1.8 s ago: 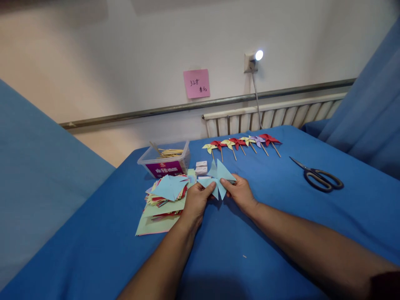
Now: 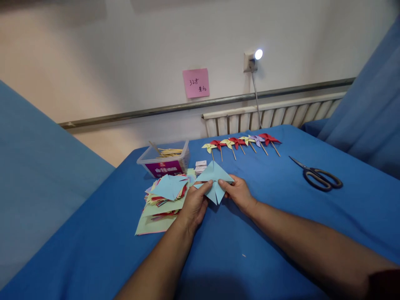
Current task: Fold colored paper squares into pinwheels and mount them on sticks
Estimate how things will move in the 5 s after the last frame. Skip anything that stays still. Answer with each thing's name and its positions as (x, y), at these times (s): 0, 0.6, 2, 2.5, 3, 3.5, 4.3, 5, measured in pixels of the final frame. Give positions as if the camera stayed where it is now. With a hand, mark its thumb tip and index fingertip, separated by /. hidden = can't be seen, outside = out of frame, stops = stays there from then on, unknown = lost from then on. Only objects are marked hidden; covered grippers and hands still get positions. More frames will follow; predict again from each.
light blue paper pinwheel: (214, 181) (206, 179) (213, 179) (213, 177) (213, 178) (213, 178) (215, 179) (221, 194)
left hand: (215, 181)/(214, 180) (210, 180)/(207, 175) (216, 184)/(216, 183) (219, 185)/(217, 185) (217, 184)/(217, 183) (218, 185)/(217, 185) (217, 185)/(216, 186) (221, 198)/(222, 196)
right hand: (218, 180)/(220, 184) (226, 183)/(225, 167) (217, 186)/(220, 189) (218, 186)/(221, 190) (219, 185)/(221, 189) (219, 187)/(220, 190) (221, 182)/(224, 176) (222, 184)/(221, 175)

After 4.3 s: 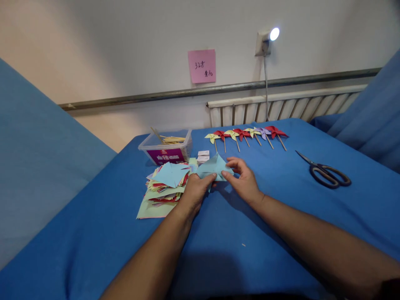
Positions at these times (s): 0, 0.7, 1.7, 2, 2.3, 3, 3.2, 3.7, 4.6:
light blue paper pinwheel: (216, 169) (222, 184) (221, 171) (219, 171) (216, 170) (215, 169) (216, 169) (217, 171) (219, 172)
left hand: (218, 175)/(217, 176) (222, 188)/(223, 186) (220, 175)/(216, 177) (221, 176)/(215, 180) (216, 174)/(212, 175) (216, 174)/(211, 175) (219, 174)/(214, 178) (221, 175)/(216, 178) (222, 176)/(216, 181)
right hand: (223, 172)/(226, 167) (224, 175)/(222, 165) (222, 171)/(222, 169) (221, 172)/(220, 170) (223, 176)/(225, 160) (219, 183)/(219, 182) (223, 177)/(224, 180) (226, 176)/(228, 180) (222, 177)/(227, 163)

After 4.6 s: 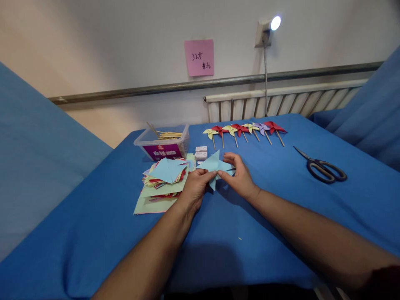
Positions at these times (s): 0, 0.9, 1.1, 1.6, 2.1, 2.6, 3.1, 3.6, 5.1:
light blue paper pinwheel: (216, 167) (220, 172) (222, 175) (223, 174) (222, 170) (220, 170) (205, 164) (212, 166) (216, 169)
left hand: (219, 172)/(213, 177) (222, 178)/(216, 182) (223, 180)/(217, 183) (221, 177)/(216, 180) (222, 172)/(221, 169) (220, 171)/(220, 170) (206, 165)/(203, 161) (212, 168)/(210, 165) (218, 170)/(215, 167)
right hand: (219, 172)/(224, 159) (220, 176)/(220, 165) (220, 172)/(220, 165) (219, 174)/(221, 163) (221, 167)/(228, 161) (221, 167)/(226, 160) (219, 178)/(218, 158) (217, 173)/(219, 175) (218, 171)/(223, 176)

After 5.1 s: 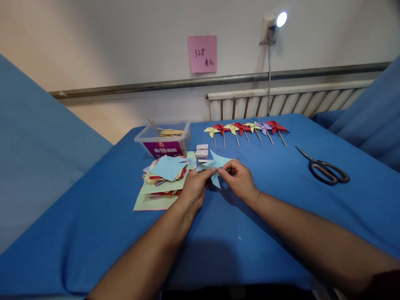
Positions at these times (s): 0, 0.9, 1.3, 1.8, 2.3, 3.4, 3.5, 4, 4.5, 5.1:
light blue paper pinwheel: (217, 167) (217, 167) (217, 167) (218, 173) (222, 183) (219, 170) (216, 168) (210, 166) (214, 167) (216, 167)
left hand: (219, 169)/(216, 166) (219, 169)/(216, 167) (220, 169)/(216, 167) (219, 174)/(220, 173) (221, 185)/(216, 186) (221, 170)/(218, 166) (217, 168)/(215, 165) (213, 166)/(210, 164) (217, 169)/(214, 165) (220, 170)/(216, 168)
right hand: (219, 169)/(223, 175) (219, 169)/(224, 175) (219, 169)/(224, 175) (224, 163)/(226, 162) (219, 181)/(220, 172) (222, 167)/(227, 161) (227, 164)/(228, 158) (218, 174)/(218, 174) (221, 172)/(225, 175) (222, 171)/(225, 174)

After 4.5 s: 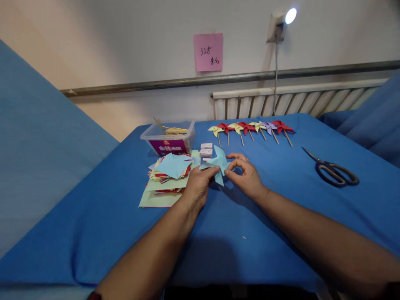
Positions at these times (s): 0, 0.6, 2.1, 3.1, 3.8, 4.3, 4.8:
light blue paper pinwheel: (219, 165) (221, 165) (221, 166) (222, 165) (222, 172) (225, 166) (223, 167)
left hand: (222, 167)/(219, 163) (225, 168)/(220, 166) (225, 169)/(222, 166) (225, 168)/(222, 165) (225, 175)/(225, 168) (228, 172)/(225, 171) (226, 170)/(222, 172)
right hand: (226, 171)/(229, 173) (227, 170)/(230, 173) (226, 169)/(230, 173) (226, 168)/(230, 173) (224, 171)/(227, 162) (225, 167)/(232, 159) (223, 169)/(229, 161)

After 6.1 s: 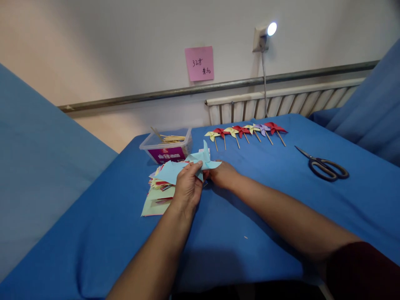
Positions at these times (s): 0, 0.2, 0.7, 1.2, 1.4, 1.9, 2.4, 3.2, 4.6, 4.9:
light blue paper pinwheel: (202, 161) (203, 161) (204, 161) (205, 162) (207, 163) (220, 169) stops
left hand: (204, 162)/(200, 162) (204, 162)/(199, 163) (205, 163)/(200, 165) (206, 163)/(202, 165) (208, 164)/(205, 166) (220, 170)/(218, 173) (219, 169)/(217, 173) (219, 170)/(215, 174) (226, 172)/(222, 176) (225, 173)/(222, 176)
right hand: (207, 175)/(202, 175) (204, 175)/(199, 172) (213, 170)/(205, 168) (211, 170)/(203, 167) (213, 170)/(210, 171) (234, 178)/(232, 178) (235, 177)/(235, 180) (238, 178)/(236, 179) (229, 173)/(230, 175) (229, 173)/(230, 175)

